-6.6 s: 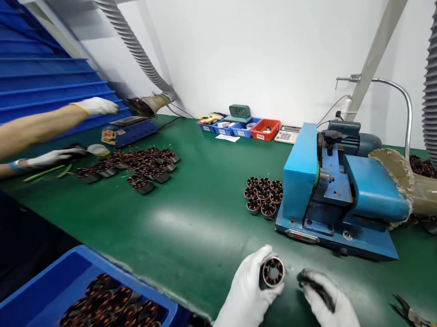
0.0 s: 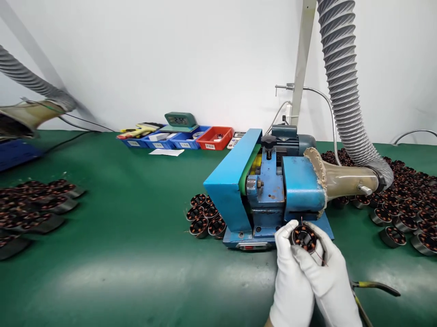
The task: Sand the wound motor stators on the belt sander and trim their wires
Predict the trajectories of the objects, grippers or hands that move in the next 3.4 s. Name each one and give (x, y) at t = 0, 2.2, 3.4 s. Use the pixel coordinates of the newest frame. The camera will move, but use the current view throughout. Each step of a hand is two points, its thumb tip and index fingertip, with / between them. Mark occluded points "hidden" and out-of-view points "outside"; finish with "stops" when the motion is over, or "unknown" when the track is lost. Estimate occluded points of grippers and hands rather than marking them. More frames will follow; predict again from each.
copper-wound motor stator: (199, 228) (207, 317) outside
left hand: (302, 242)/(293, 226) (219, 318)/(222, 283) outside/(304, 301)
right hand: (293, 246)/(303, 226) outside/(257, 281) (342, 252)/(338, 244)

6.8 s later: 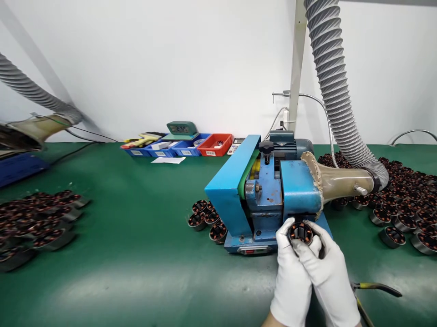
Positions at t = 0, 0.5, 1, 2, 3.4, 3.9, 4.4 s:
copper-wound motor stator: (301, 235) (305, 228) (310, 297) (304, 241) (270, 323) (118, 286) (68, 241)
copper-wound motor stator: (218, 233) (218, 233) (218, 233) (218, 233) (218, 233) (218, 233) (218, 290)
left hand: (306, 235)/(291, 222) (309, 228)/(299, 220) (319, 316)/(305, 266) (291, 235)/(294, 225) outside/(266, 290) (128, 297)/(89, 294) (218, 298)/(219, 293)
right hand: (295, 240)/(301, 225) (298, 231)/(302, 222) (313, 276)/(315, 272) (293, 247)/(302, 227) (277, 318)/(277, 325) unknown

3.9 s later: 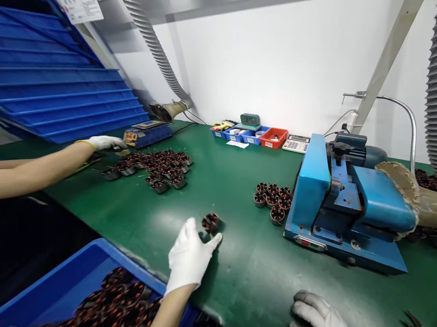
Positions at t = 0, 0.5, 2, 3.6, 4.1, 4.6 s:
copper-wound motor stator: (211, 223) (193, 182) stops
copper-wound motor stator: (278, 215) (276, 257) (375, 263) outside (389, 319) outside
left hand: (220, 232)/(201, 220) (277, 264)/(278, 260) (376, 265)/(367, 243) (377, 287)/(391, 313) (397, 306)/(387, 291) outside/(404, 306)

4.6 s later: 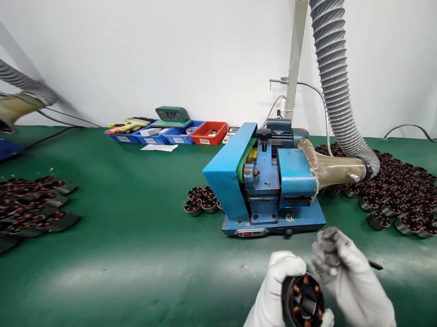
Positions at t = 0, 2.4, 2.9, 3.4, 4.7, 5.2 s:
copper-wound motor stator: (304, 301) (290, 287) (294, 279) (298, 272) (223, 287) (45, 258)
left hand: (325, 314)/(303, 268) (292, 289)/(307, 268) unknown
right hand: (332, 239)/(326, 242) (302, 318)/(301, 278) (332, 251)/(327, 241) (328, 237)/(321, 226) unknown

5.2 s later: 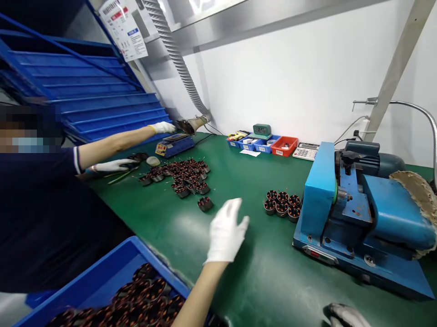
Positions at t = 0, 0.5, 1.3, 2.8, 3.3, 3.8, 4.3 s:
copper-wound motor stator: (205, 204) (197, 194) stops
copper-wound motor stator: (270, 207) (288, 282) outside (383, 318) outside outside (393, 322)
left hand: (246, 216)/(241, 202) (290, 291)/(287, 258) outside/(393, 305) (384, 281)/(399, 311) (372, 294)/(386, 307) outside/(399, 324) outside/(384, 276)

